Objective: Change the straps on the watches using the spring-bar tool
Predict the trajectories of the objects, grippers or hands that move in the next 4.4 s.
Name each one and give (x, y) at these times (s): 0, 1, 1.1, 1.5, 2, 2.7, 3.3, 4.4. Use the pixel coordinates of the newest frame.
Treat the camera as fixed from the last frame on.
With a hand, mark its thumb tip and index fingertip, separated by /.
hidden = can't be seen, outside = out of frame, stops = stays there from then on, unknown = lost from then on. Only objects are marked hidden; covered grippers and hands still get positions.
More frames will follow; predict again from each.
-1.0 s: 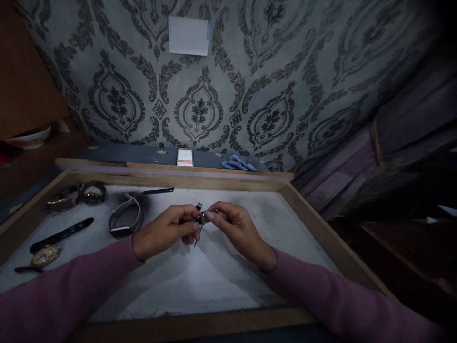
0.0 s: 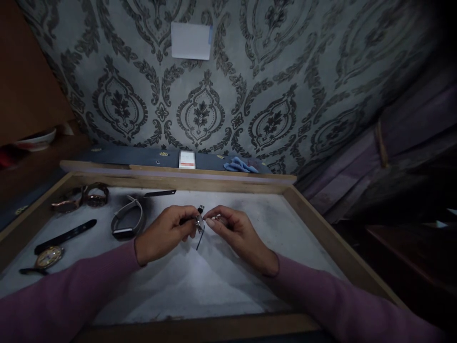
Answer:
white-dial watch with black strap: (201, 222) (203, 222) (201, 219) (197, 215) (197, 213) (199, 217) stops
left hand: (201, 221)/(198, 232) (212, 221)/(202, 220) (210, 220)/(201, 219) (205, 212)/(198, 217) (206, 212)/(201, 218) (204, 215)/(200, 224) stops
right hand: (206, 218)/(205, 224) (206, 215)/(210, 225) (207, 216)/(209, 225) (214, 210)/(214, 221) (214, 207)/(209, 216) (212, 215)/(211, 226) (211, 217)/(206, 227) (211, 219)/(208, 231)

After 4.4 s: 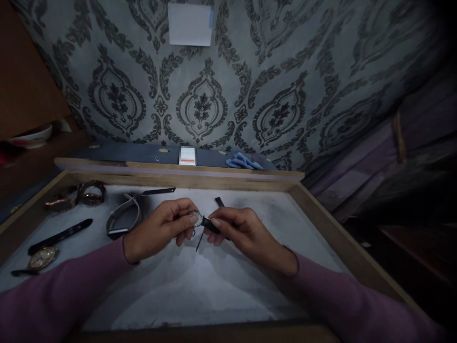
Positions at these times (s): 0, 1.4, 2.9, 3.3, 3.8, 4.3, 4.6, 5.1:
right hand: (210, 221)/(207, 233) (211, 224)/(218, 240) (216, 222)/(223, 241) (215, 222)/(223, 243) (214, 217)/(220, 237) (213, 218)/(216, 236) stops

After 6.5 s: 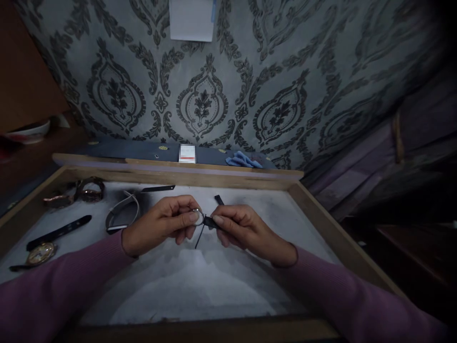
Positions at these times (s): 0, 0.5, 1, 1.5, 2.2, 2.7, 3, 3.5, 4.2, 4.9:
white-dial watch with black strap: (198, 217) (197, 220) (197, 225) (196, 223) (196, 226) (195, 228) (194, 222) (194, 223) (183, 198) (196, 220)
left hand: (204, 215)/(199, 222) (202, 219)/(198, 229) (205, 222)/(196, 232) (204, 223)/(197, 233) (205, 225)/(198, 236) (204, 226)/(198, 235) (204, 220)/(197, 225) (203, 219)/(194, 226) (200, 204)/(187, 205) (200, 230)/(192, 230)
right hand: (212, 216)/(219, 235) (210, 219)/(218, 237) (213, 226)/(218, 240) (211, 226)/(218, 241) (213, 228)/(221, 244) (211, 229)/(220, 243) (204, 226)/(215, 238) (204, 224)/(210, 237) (204, 231)/(214, 247) (204, 220)/(194, 220)

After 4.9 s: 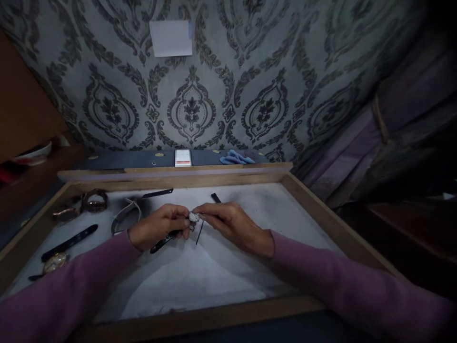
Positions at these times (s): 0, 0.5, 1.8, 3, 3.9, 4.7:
white-dial watch with black strap: (193, 217) (199, 221) (198, 220) (196, 225) (204, 221) (195, 212)
thin silver spring-bar tool: hidden hidden hidden (207, 223) (213, 221) (204, 234)
left hand: (197, 225)/(191, 227) (197, 228)/(195, 230) (194, 229)/(196, 236) (189, 220)/(196, 225) (199, 227)/(197, 234) (192, 212)/(192, 219)
right hand: (200, 216)/(192, 217) (202, 218)/(196, 218) (203, 224)/(212, 236) (196, 231)/(199, 234) (198, 227)/(209, 229) (202, 234)/(196, 236)

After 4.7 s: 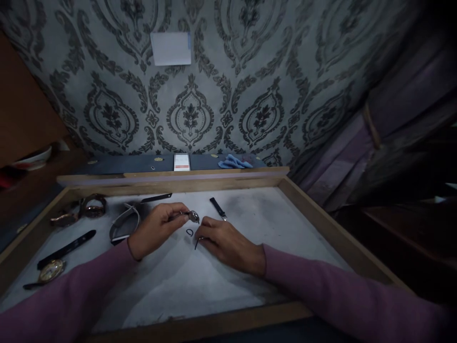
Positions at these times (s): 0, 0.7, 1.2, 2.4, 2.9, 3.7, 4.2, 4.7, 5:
white-dial watch with black strap: (193, 216) (204, 220) (210, 216) (196, 225) (230, 186) (204, 212) (205, 208) (202, 213) (202, 212)
short black strap with buckle: (218, 208) (218, 208) (218, 208) (218, 208) (224, 211) (194, 229) (194, 229) (187, 232) (194, 228)
thin silver spring-bar tool: (203, 238) (208, 247) stops
left hand: (191, 216)/(191, 223) (203, 223)/(193, 232) (206, 227)/(202, 239) (198, 214)/(186, 232) (218, 208)/(222, 206) (204, 225)/(192, 230) (202, 225)/(195, 233) (198, 228)/(194, 235) (202, 230)/(195, 236)
right hand: (201, 238)/(195, 241) (198, 232)/(191, 218) (203, 232)/(206, 226) (195, 229)/(202, 235) (229, 180)/(233, 194) (200, 209)/(203, 222) (200, 218)/(203, 227) (198, 223)/(199, 233) (198, 221)/(200, 231)

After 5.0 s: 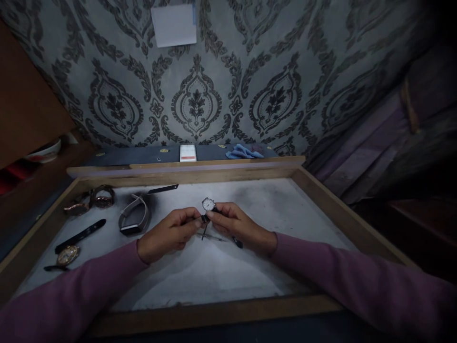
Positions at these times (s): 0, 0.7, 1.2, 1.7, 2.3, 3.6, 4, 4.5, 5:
white-dial watch with black strap: (208, 204) (205, 209) (201, 214) (202, 210) (197, 214) (199, 213) (200, 213) (206, 212) (205, 210)
short black strap with buckle: (201, 220) (197, 220) (192, 216) (191, 214) (188, 213) (190, 212) (191, 212) (196, 212) (193, 209)
left hand: (209, 222)/(201, 228) (201, 217)/(196, 221) (199, 217)/(194, 216) (199, 217)/(192, 213) (198, 215)/(193, 214) (198, 215)/(196, 219) (193, 218)/(195, 218) (196, 207)/(195, 223) (195, 212)/(192, 209)
right hand: (204, 213)/(206, 223) (208, 218)/(204, 227) (206, 222)/(200, 233) (204, 219)/(198, 227) (197, 224)/(191, 232) (199, 220)/(197, 231) (201, 221)/(199, 231) (205, 215)/(195, 223) (207, 212)/(196, 223)

